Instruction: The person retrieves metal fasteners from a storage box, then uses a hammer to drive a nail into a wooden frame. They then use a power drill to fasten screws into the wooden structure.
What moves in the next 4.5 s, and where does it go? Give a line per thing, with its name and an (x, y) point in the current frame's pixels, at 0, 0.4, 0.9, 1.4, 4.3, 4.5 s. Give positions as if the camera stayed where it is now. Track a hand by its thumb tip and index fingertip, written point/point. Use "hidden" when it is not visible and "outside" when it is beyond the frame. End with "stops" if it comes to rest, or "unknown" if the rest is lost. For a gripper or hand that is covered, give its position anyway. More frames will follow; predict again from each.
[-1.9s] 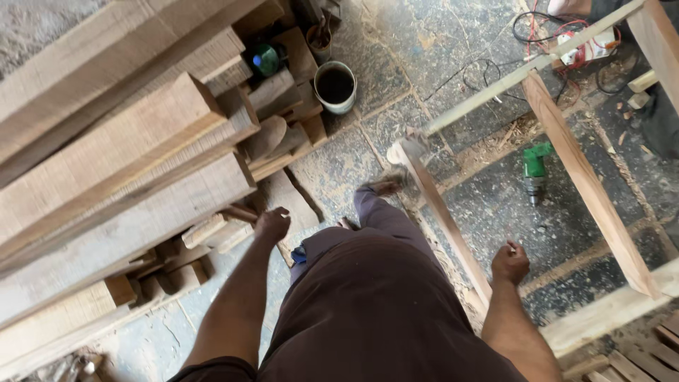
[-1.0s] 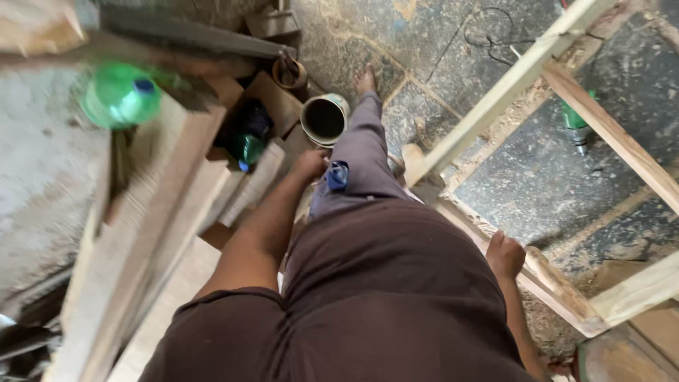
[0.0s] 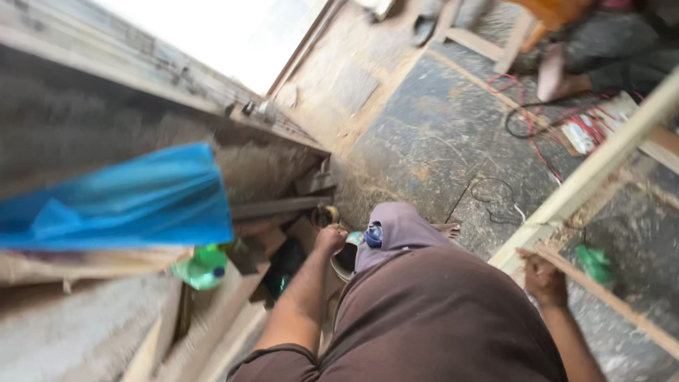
white and teal paint bucket: (347, 256) (347, 256) (347, 256) (347, 256) (347, 256) (355, 238)
left hand: (348, 226)/(346, 226) (386, 156)/(384, 151) (497, 49)/(496, 47) (531, 162)/(531, 166) (379, 241)/(384, 256) (372, 246)/(378, 248)
right hand: (526, 255)/(519, 247) (531, 318)/(563, 321) (351, 220)/(354, 224) (342, 157)/(344, 163) (373, 202)/(364, 189) (369, 208)/(368, 199)

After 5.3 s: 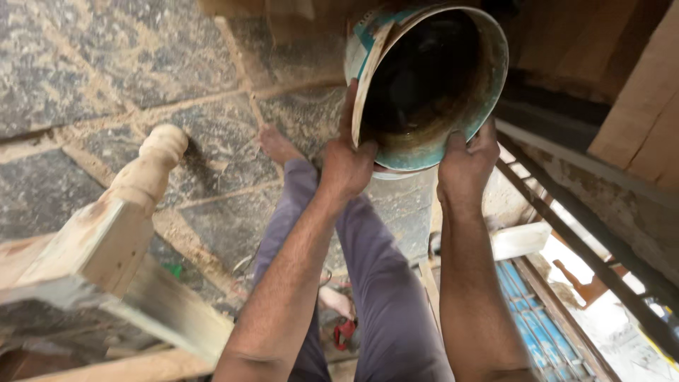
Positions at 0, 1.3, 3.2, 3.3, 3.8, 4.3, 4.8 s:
white and teal paint bucket: (426, 87) (385, 52) (385, 52) (385, 52) (385, 52) (385, 52) hidden
green power drill: (151, 279) (151, 279) hidden hidden (196, 358) outside (381, 375)
left hand: (368, 145)/(348, 76) (233, 221)/(227, 199) unknown
right hand: (452, 126)/(461, 97) (391, 192)/(389, 188) (213, 303)/(197, 289) (212, 303)/(197, 289) (215, 257)/(203, 252) outside outside/(409, 363)

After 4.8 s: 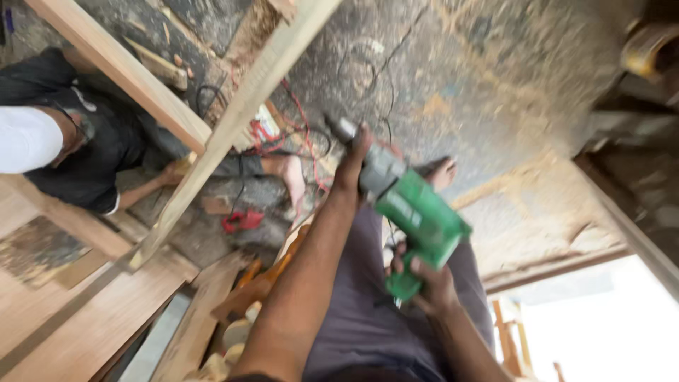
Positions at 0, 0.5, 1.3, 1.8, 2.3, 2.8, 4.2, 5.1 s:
green power drill: (408, 207) (377, 143) (376, 134) (374, 133) (368, 133) (366, 130) (371, 151) (302, 227)
left hand: (366, 132)/(381, 139) (369, 90)/(365, 96) (362, 84)/(365, 91) (356, 81)/(363, 88) (357, 82)/(358, 87) (352, 83)/(357, 87) (374, 121)/(379, 121) (299, 182)/(299, 182)
right hand: (415, 263)/(401, 242) (391, 190)/(378, 183) (390, 184)/(383, 173) (381, 182)/(378, 175) (376, 184)/(373, 175) (369, 185)/(370, 175) (394, 219)/(390, 203) (354, 236)/(336, 212)

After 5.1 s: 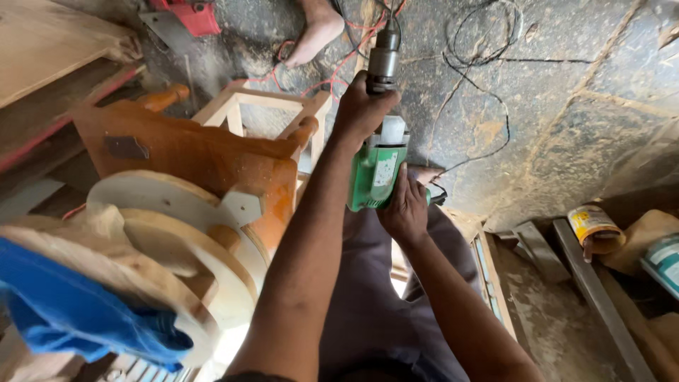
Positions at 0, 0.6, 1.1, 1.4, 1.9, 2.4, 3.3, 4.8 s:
green power drill: (380, 154) (367, 128) (367, 123) (368, 122) (370, 127) (371, 123) (360, 121) (498, 236)
left hand: (398, 95)/(382, 88) (388, 58)/(367, 49) (388, 54)/(370, 45) (389, 52)/(371, 44) (391, 53)/(371, 44) (391, 50)/(371, 41) (384, 55)/(363, 48) outside
right hand: (381, 191)/(406, 165) (351, 164)/(385, 132) (349, 160)/(385, 126) (351, 160)/(386, 125) (352, 168)/(388, 130) (354, 163)/(389, 127) (354, 166)/(382, 131) (490, 268)/(512, 230)

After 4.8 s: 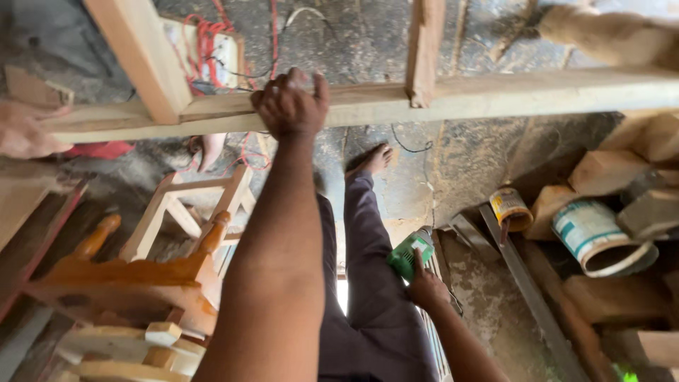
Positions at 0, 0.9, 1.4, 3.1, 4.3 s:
green power drill: (411, 254) (419, 182) (406, 185) (367, 253) (269, 207)
left hand: (316, 73)/(302, 79) (337, 83)/(323, 86) (334, 82)/(322, 87) (288, 195)/(292, 193) (261, 144)/(252, 140)
right hand: (409, 284)/(421, 245) (415, 217)/(428, 178) (403, 218)/(417, 186) (363, 296)/(385, 257) (279, 237)/(287, 216)

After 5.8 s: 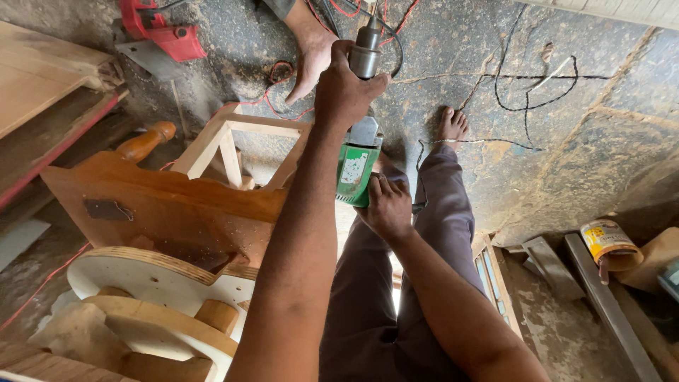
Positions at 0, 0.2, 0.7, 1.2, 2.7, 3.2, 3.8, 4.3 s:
green power drill: (359, 157) (363, 159) (365, 157) (365, 151) (521, 288) outside outside outside
left hand: (385, 78)/(353, 47) (389, 76)/(356, 48) (390, 72)/(353, 43) (394, 61)/(355, 32) (481, 215)/(475, 195) outside unknown
right hand: (353, 198)/(371, 180) (359, 199)/(375, 180) (358, 198)/(376, 177) (358, 197)/(377, 171) (498, 338)/(534, 314) outside outside outside

